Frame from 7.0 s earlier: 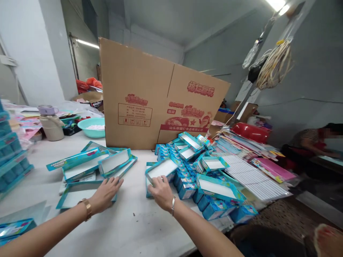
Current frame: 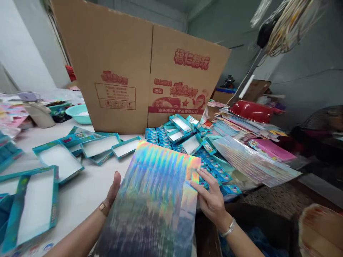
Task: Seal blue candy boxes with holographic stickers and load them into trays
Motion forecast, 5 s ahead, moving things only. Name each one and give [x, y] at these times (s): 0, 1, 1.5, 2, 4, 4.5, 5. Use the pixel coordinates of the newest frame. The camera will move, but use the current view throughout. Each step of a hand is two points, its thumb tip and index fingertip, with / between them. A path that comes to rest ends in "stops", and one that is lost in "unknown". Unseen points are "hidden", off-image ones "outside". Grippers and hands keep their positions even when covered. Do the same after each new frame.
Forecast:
holographic sticker sheet: [153, 203] [154, 208] [143, 198] [167, 215] [146, 206] [165, 192] [169, 216]
right hand: [201, 188]/[190, 182] [196, 189]/[189, 180] [202, 194]/[178, 191] [199, 178]/[192, 167] [185, 198]/[183, 184] [198, 188]/[196, 189] [170, 198]/[175, 200]

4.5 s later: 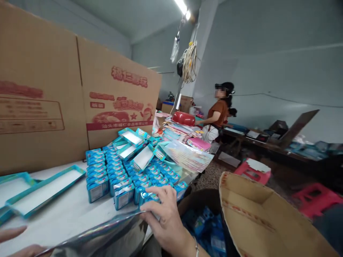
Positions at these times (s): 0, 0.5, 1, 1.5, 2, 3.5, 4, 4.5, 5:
holographic sticker sheet: [102, 241] outside outside outside outside outside outside outside outside
right hand: [144, 211]/[142, 212] [110, 245]/[118, 243] [119, 233]/[127, 240] [117, 229]/[125, 236] [89, 237]/[81, 226] outside/[47, 254] outside outside outside

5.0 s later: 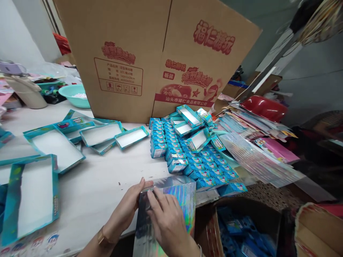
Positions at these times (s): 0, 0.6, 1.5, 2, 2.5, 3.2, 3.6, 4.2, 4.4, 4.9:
holographic sticker sheet: [171, 218] [171, 216] [170, 214] [171, 214] [171, 213] [169, 214] [164, 217] [156, 200] stops
holographic sticker strip: hidden hidden hidden hidden hidden hidden [161, 197] [152, 153] [153, 153] [153, 148]
holographic sticker strip: hidden hidden hidden hidden hidden hidden hidden [163, 171] [160, 170] [164, 159]
left hand: [145, 178]/[155, 183] [144, 176]/[153, 181] [144, 177]/[153, 182] [143, 177]/[153, 181] [143, 176]/[154, 182] [143, 175]/[154, 181] [143, 175]/[143, 172] [158, 156]/[158, 150] [158, 155]/[158, 152] [139, 139]/[153, 146]
right hand: [152, 210]/[148, 191] [150, 214]/[149, 194] [147, 214]/[144, 197] [149, 206]/[145, 187] [150, 201]/[143, 189] [153, 201]/[147, 199] [168, 192]/[172, 202] [159, 149]/[161, 154] [160, 147]/[161, 153] [157, 138]/[160, 143]

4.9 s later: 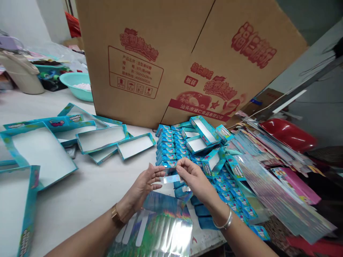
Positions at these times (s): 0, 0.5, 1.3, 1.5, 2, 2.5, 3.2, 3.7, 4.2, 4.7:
holographic sticker strip: [170, 178] [164, 166] [164, 164] stops
holographic sticker strip: [185, 190] [171, 181] [171, 178] [172, 177] [177, 170] [170, 162] [164, 156] [164, 156] [166, 156] hidden
holographic sticker strip: [185, 200] [184, 189] [184, 188] [186, 188] [185, 171] [183, 166] hidden hidden hidden [173, 157]
left hand: [153, 163]/[166, 169] [162, 165]/[161, 173] [161, 163]/[161, 171] [163, 163]/[162, 172] [160, 156]/[164, 166] [167, 160]/[169, 166] [161, 155]/[156, 160] [161, 156]/[155, 157] [163, 159]/[156, 164] [171, 154]/[170, 163]
right hand: [176, 164]/[178, 170] [170, 162]/[173, 167] [171, 162]/[172, 166] [170, 163]/[173, 161] [174, 154]/[178, 159] [170, 149]/[174, 154] [169, 154]/[170, 150] [169, 155]/[168, 151] [171, 156]/[171, 153] [171, 140]/[170, 142]

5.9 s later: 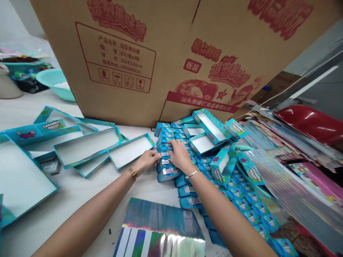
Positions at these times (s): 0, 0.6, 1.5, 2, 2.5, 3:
holographic sticker sheet: [161, 232] [161, 232] outside outside outside outside
holographic sticker strip: hidden hidden outside outside [179, 239] [189, 179]
left hand: [162, 154]/[158, 161] [148, 204]/[149, 190] [130, 254]/[140, 242] [130, 251]/[141, 238] [167, 218]/[173, 208] [183, 178]/[180, 189]
right hand: [171, 151]/[167, 145] [167, 199]/[161, 187] outside outside [195, 228]/[196, 236] [200, 176]/[197, 181]

